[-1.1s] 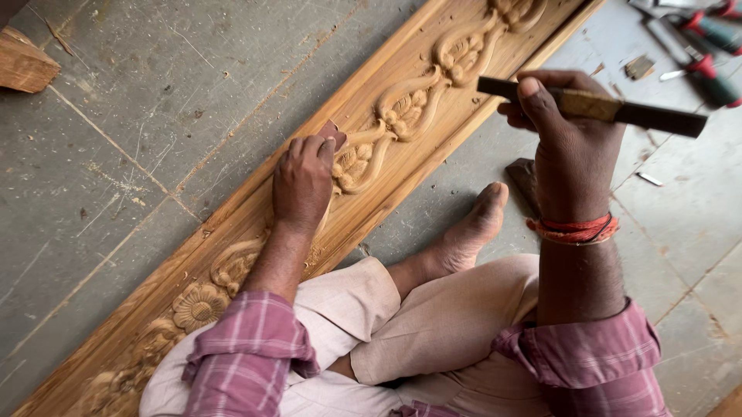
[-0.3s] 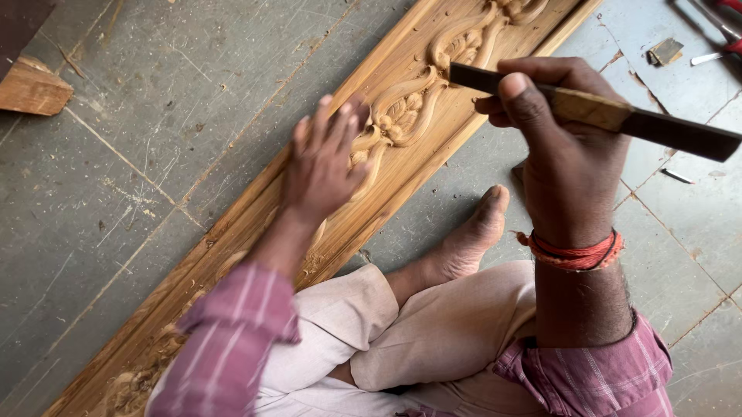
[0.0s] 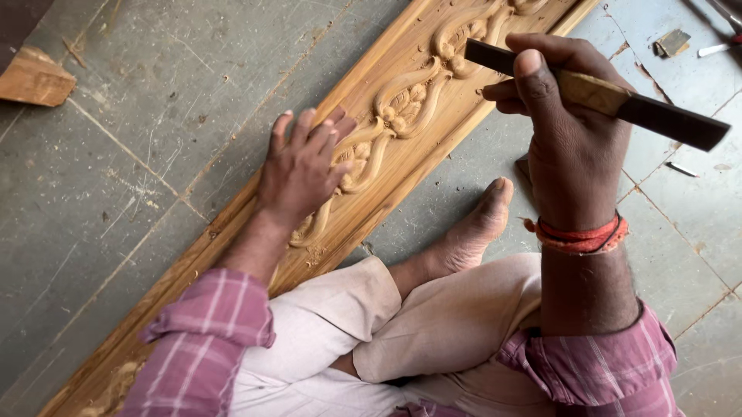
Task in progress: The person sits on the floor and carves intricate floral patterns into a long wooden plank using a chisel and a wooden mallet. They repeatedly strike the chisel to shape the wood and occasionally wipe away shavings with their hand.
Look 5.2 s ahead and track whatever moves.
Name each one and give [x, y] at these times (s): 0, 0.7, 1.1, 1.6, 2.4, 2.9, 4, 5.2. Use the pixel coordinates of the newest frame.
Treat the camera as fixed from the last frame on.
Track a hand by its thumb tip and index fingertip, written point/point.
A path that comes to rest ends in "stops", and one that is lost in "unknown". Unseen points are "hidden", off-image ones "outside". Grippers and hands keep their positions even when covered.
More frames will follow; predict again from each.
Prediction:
flat steel chisel with tan wrapped grip: [591, 94] [424, 99] [610, 56] [395, 122] [379, 116] [342, 150] [360, 118] [376, 126]
reddish-brown sandpaper piece: [339, 124] [339, 273] stops
left hand: [349, 168]/[338, 129] [316, 230]/[311, 216] [255, 195]/[279, 179] [226, 189]/[230, 167] [215, 191]/[218, 172] [211, 194]/[215, 174] stops
right hand: [528, 59]/[518, 44] [411, 100]/[398, 106] [587, 64]/[569, 64] [363, 137]/[375, 132] [342, 137]/[349, 136] [346, 139]/[348, 135] [336, 139]/[341, 133] [342, 144]/[340, 140]

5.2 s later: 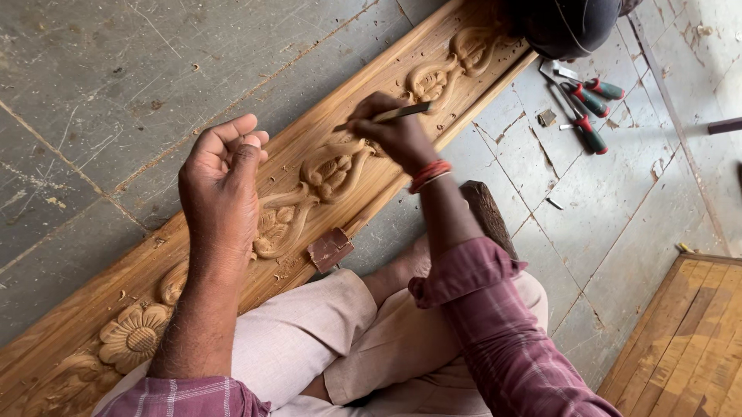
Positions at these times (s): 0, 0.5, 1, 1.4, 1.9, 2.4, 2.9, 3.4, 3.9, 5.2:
flat steel chisel with tan wrapped grip: [385, 117] [365, 124] [390, 107] [389, 106] [371, 95] [340, 120] [421, 70] [423, 61] [379, 87] [393, 88]
right hand: [350, 128]/[348, 124] [350, 133]/[346, 127] [357, 126]/[353, 118] [355, 120]/[351, 108] [342, 113]/[343, 106] [327, 134]/[326, 127] [390, 70]/[393, 71] [406, 66]/[412, 78] [357, 101]/[365, 118] [381, 79]/[375, 83]

